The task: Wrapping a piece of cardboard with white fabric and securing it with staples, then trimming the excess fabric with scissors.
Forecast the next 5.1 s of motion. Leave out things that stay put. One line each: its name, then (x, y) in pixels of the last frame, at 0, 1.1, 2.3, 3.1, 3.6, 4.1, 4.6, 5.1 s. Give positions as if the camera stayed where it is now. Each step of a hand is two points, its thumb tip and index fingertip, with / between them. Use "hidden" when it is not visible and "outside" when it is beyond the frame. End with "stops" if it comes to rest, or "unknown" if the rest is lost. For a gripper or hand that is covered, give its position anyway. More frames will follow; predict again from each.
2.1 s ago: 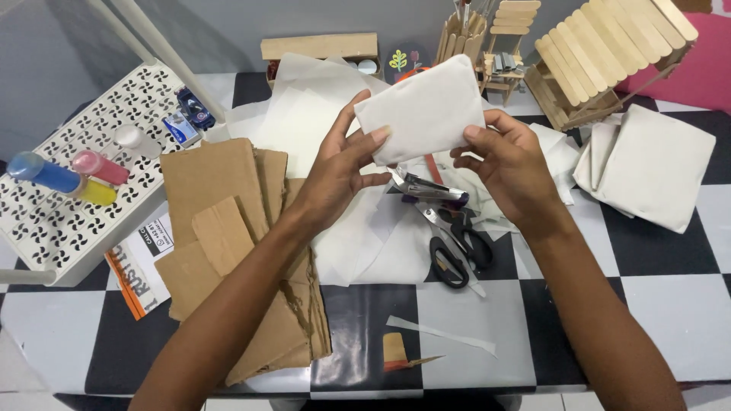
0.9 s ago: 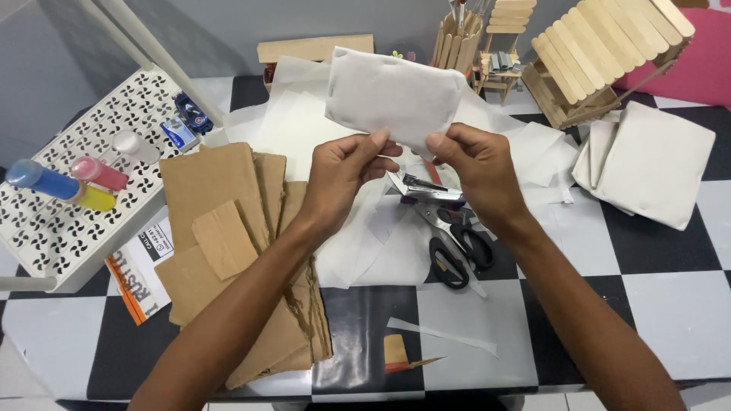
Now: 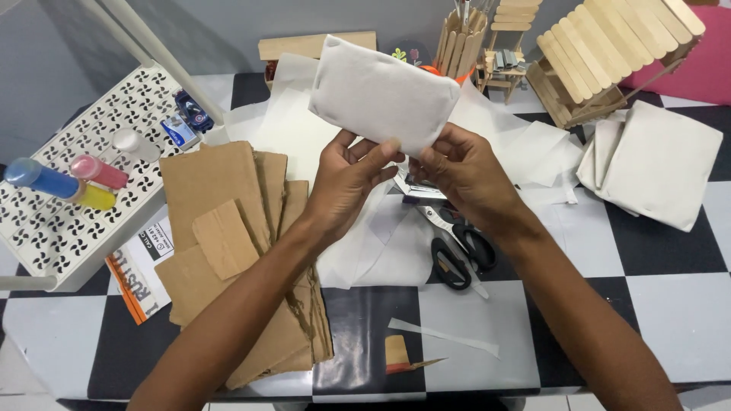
white fabric-wrapped cardboard: (384, 94) (371, 101) (374, 106) (356, 102) (357, 104) (356, 104) (358, 106) (363, 107)
left hand: (398, 145)/(386, 126) (391, 142)/(378, 120) (396, 145)/(375, 123) (385, 143)/(358, 122) (386, 143)/(360, 126) (391, 143)/(362, 124) (395, 144)/(367, 129) (397, 147)/(371, 132)
right hand: (419, 150)/(411, 140) (425, 155)/(420, 128) (413, 155)/(418, 132) (405, 206)/(411, 172) (415, 161)/(401, 154) (412, 149)/(403, 151) (413, 149)/(403, 152) (411, 151)/(402, 157)

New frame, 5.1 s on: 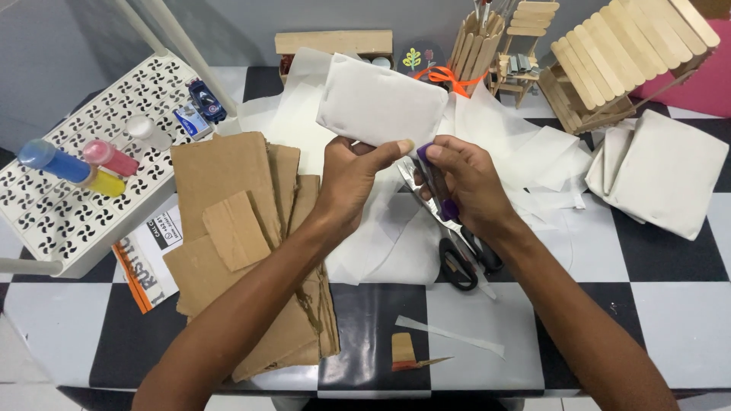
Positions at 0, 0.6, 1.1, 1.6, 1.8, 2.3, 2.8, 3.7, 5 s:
white fabric-wrapped cardboard: (382, 103) (399, 104) (409, 113) (415, 104) (412, 101) (403, 95) (404, 100) (408, 106) (385, 94)
purple stapler: (436, 183) (453, 176) (470, 172) (488, 161) (493, 160) (475, 174) (435, 178) (434, 173) (454, 173)
left hand: (415, 144)/(387, 129) (402, 126)/(381, 119) (415, 138)/(400, 129) (407, 131)/(400, 133) (398, 128)/(394, 133) (396, 124)/(389, 124) (395, 131)/(384, 124) (405, 141)/(391, 135) (392, 123)/(369, 113)
right hand: (427, 149)/(416, 154) (439, 145)/(442, 161) (438, 140)/(447, 126) (459, 136)/(470, 113) (485, 128)/(478, 114) (475, 131)/(466, 133) (442, 139)/(420, 137) (433, 134)/(418, 149) (440, 183)/(452, 158)

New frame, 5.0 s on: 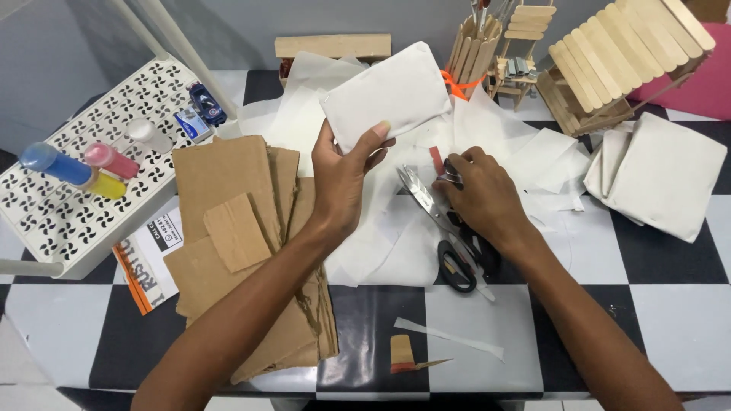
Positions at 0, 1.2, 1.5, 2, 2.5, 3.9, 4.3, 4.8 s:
white fabric-wrapped cardboard: (385, 97) (399, 159) (396, 150) (388, 137) (374, 120) (372, 123) (372, 125) (397, 128)
black-handled scissors: (450, 229) (452, 233) (453, 232) (495, 211) (494, 174) (456, 185) (459, 190) (442, 202)
left hand: (392, 126)/(369, 116) (386, 136)/(381, 120) (395, 130)/(379, 114) (388, 126)/(366, 102) (337, 125)/(356, 107) (342, 139)/(354, 114) (341, 137)/(352, 112) (380, 137)/(373, 110)
right hand: (440, 186)/(451, 161) (455, 249)/(447, 222) (460, 256)/(456, 224) (513, 221)/(488, 209) (540, 201)/(476, 180) (474, 215)/(445, 188) (465, 216)/(449, 192) (452, 210)/(451, 192)

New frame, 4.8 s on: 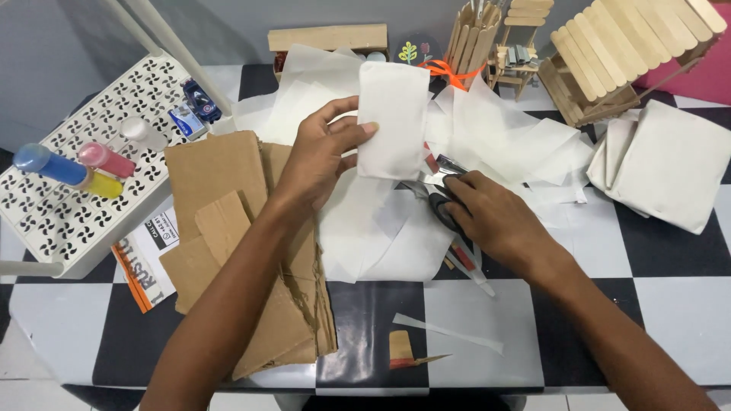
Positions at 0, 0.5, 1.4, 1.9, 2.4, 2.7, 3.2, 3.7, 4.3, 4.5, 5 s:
white fabric-wrapped cardboard: (392, 120) (460, 139) (656, 143) (666, 159) (662, 163) (649, 162) stops
black-handled scissors: (439, 194) (440, 192) (443, 188) (443, 188) (443, 188) (443, 188) (432, 190) (421, 189) (434, 217) stops
white fabric strip: (487, 130) (487, 130) (487, 130) (487, 130) (487, 130) (487, 130) (487, 130) (487, 130) (487, 130) (474, 121) (447, 136)
left hand: (372, 129)/(366, 101) (457, 141)/(447, 124) (622, 168)/(613, 160) (638, 186)/(633, 154) (620, 197)/(626, 162) (582, 151)/(562, 165) (391, 120)/(393, 121) (334, 170)/(337, 158) (332, 177)/(338, 164) (333, 177)/(339, 164) (300, 147)/(315, 138)
right hand: (449, 203)/(448, 184) (470, 194)/(467, 206) (651, 186)/(678, 158) (666, 195)/(691, 172) (657, 189)/(675, 198) (620, 164)/(643, 142) (434, 197)/(430, 178) (431, 188)/(423, 172) (447, 168)/(456, 143) (453, 162)/(466, 141) (427, 161)/(431, 137)

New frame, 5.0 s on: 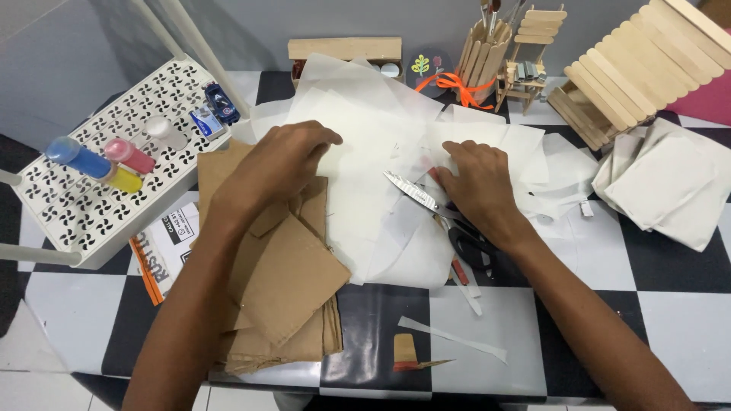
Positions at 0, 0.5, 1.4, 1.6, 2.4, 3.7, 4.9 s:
white fabric strip: (459, 146) (448, 109) (365, 120) (305, 93) (299, 86) (408, 84) (458, 140)
small brown cardboard piece: (265, 219) (265, 219) (265, 219) (265, 219) (391, 94) (369, 134) (369, 134)
left hand: (321, 150)/(335, 142) (324, 126)/(322, 99) (362, 101)/(364, 69) (274, 35)/outside (256, 36)/(264, 36) (380, 57)/(373, 35) (269, 210)/(262, 200)
right hand: (439, 169)/(445, 146) (484, 114)/(481, 108) (429, 115)/(389, 131) (310, 190)/(308, 167) (410, 109)/(408, 106) (443, 111)/(442, 82) (447, 164)/(447, 137)

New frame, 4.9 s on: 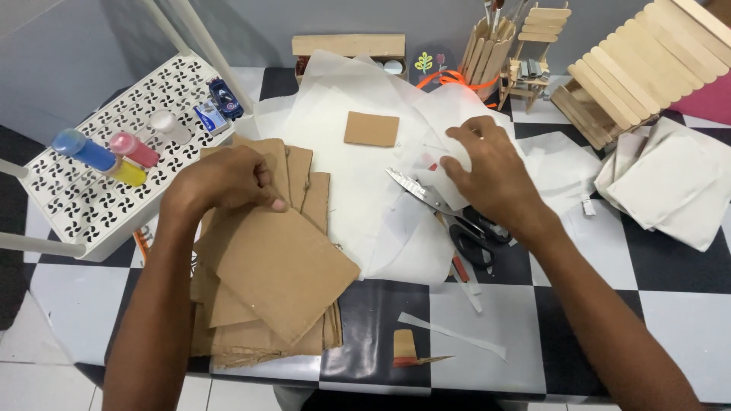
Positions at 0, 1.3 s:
white fabric strip: (459, 137) (472, 147)
large brown cardboard piece: (282, 265) (397, 65)
left hand: (270, 205)/(264, 195) (378, 135)/(364, 133)
right hand: (448, 161)/(448, 133) (473, 240)/(478, 218)

